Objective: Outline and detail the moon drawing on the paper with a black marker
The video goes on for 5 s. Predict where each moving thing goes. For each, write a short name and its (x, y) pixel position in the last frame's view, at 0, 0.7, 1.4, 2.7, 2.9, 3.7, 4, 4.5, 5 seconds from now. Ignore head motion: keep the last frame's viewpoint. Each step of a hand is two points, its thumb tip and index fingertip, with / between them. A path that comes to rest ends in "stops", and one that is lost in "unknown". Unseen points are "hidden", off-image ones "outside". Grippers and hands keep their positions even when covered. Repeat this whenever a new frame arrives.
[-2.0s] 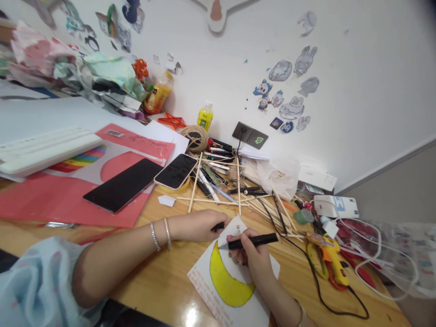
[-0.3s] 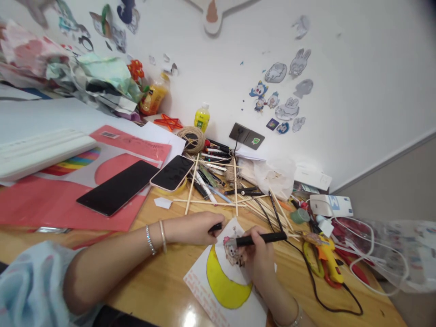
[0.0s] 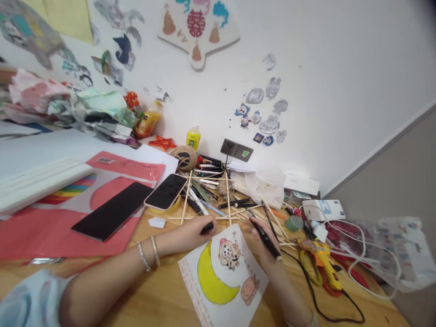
paper with yellow moon drawing: (223, 275) (233, 248) (232, 277) (230, 286) stops
black marker: (265, 239) (264, 241) (263, 244) (240, 271) stops
black marker cap: (207, 228) (199, 211) (205, 227) (207, 240) stops
left hand: (210, 237)/(212, 237) (209, 223)/(204, 216) (211, 236)/(210, 231) (208, 246)/(208, 246) stops

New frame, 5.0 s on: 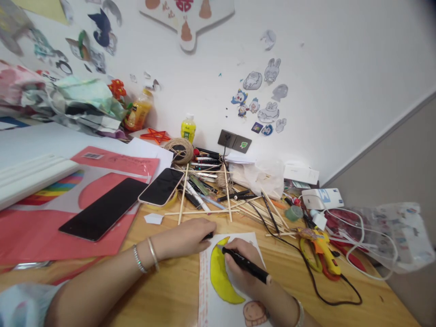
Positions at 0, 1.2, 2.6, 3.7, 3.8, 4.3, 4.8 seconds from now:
black marker cap: (208, 236) (209, 235) (206, 226) stops
left hand: (209, 241)/(209, 241) (209, 238)/(208, 239) (206, 229)/(209, 229) stops

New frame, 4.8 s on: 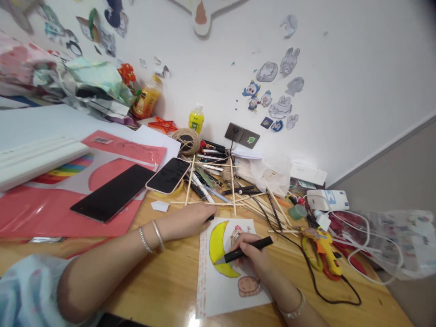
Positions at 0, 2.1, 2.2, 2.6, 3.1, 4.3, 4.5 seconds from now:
paper with yellow moon drawing: (231, 263) (225, 240) (224, 236) (230, 228) (240, 235) (208, 175) (203, 186)
black marker: (245, 252) hidden hidden (269, 221) (276, 222) (293, 222) (293, 223)
black marker cap: (211, 218) (196, 186) (195, 184) (191, 183) (200, 199) (160, 159) (164, 162)
left hand: (212, 221)/(212, 223) (212, 197)/(201, 191) (211, 193)/(200, 188) (206, 189)/(197, 186) (206, 207)/(204, 204) (181, 160)/(168, 160) (184, 165)/(172, 164)

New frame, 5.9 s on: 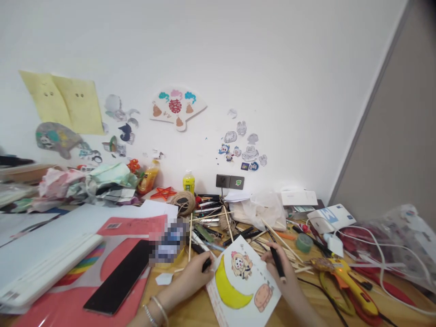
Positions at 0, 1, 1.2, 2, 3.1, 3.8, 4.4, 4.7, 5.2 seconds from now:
paper with yellow moon drawing: (242, 286) (239, 291) (238, 301) outside stops
black marker: (277, 263) (271, 286) (265, 292) (270, 283) (243, 278) stops
black marker cap: (206, 264) (205, 258) (207, 260) (215, 275) stops
left hand: (215, 272)/(216, 268) (213, 264)/(213, 263) (216, 266)/(214, 265) (223, 285)/(221, 281) (219, 290)/(216, 280) stops
right hand: (267, 259)/(268, 247) (254, 280)/(248, 282) (248, 287)/(245, 287) (251, 277)/(249, 278) (226, 283)/(231, 290) (226, 285)/(231, 292) (226, 285)/(232, 292) stops

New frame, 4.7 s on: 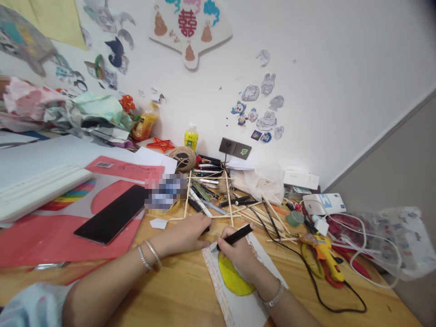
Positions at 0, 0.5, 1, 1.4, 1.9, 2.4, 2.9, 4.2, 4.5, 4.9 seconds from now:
black marker: (234, 237) (235, 237) (235, 238) (245, 235) (268, 231) (242, 254) stops
black marker cap: (206, 230) (206, 231) (206, 230) (206, 232) (209, 238) (209, 238) (208, 242) stops
left hand: (209, 242)/(208, 232) (209, 242)/(207, 234) (209, 242)/(208, 233) (209, 240)/(210, 237) (204, 250)/(213, 244) (208, 247)/(213, 244) (202, 255)/(213, 248) stops
right hand: (218, 239)/(223, 246) (219, 240)/(224, 247) (220, 242)/(226, 248) (229, 235)/(232, 243) (246, 227)/(247, 230) (223, 252)/(227, 261) (222, 254)/(225, 263) (223, 256)/(226, 265) stops

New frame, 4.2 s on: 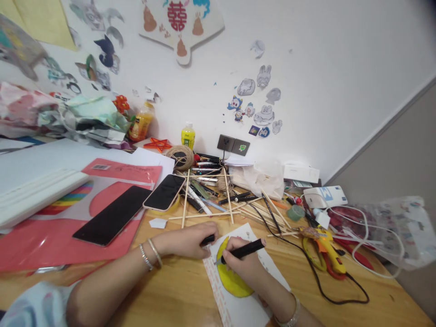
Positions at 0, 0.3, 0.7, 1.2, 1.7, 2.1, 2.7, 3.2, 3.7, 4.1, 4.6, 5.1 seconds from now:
paper with yellow moon drawing: (245, 277) (245, 277) (245, 277) (245, 277) (245, 277) (234, 262) (240, 259) stops
black marker: (242, 252) (242, 252) (243, 253) (250, 254) (245, 255) (260, 250) (245, 250) (244, 250) (244, 249) (245, 249) (246, 249) (247, 257)
black marker cap: (208, 240) (208, 240) (208, 241) (207, 241) (206, 236) (205, 225) (206, 231) (207, 235) stops
left hand: (203, 252)/(213, 246) (204, 252)/(214, 246) (204, 252)/(213, 246) (203, 252)/(213, 246) (204, 246)/(212, 242) (205, 232)/(210, 231) (209, 240)/(211, 238) (209, 244)/(212, 243) stops
right hand: (224, 253)/(227, 262) (224, 254)/(227, 263) (225, 255)/(228, 264) (230, 253)/(236, 262) (224, 258)/(229, 264) (237, 242)/(236, 241) (227, 247)/(231, 256) (227, 247)/(230, 256) (227, 248)/(231, 257) (227, 248)/(231, 257) (229, 250)/(233, 257) (228, 256)/(231, 264)

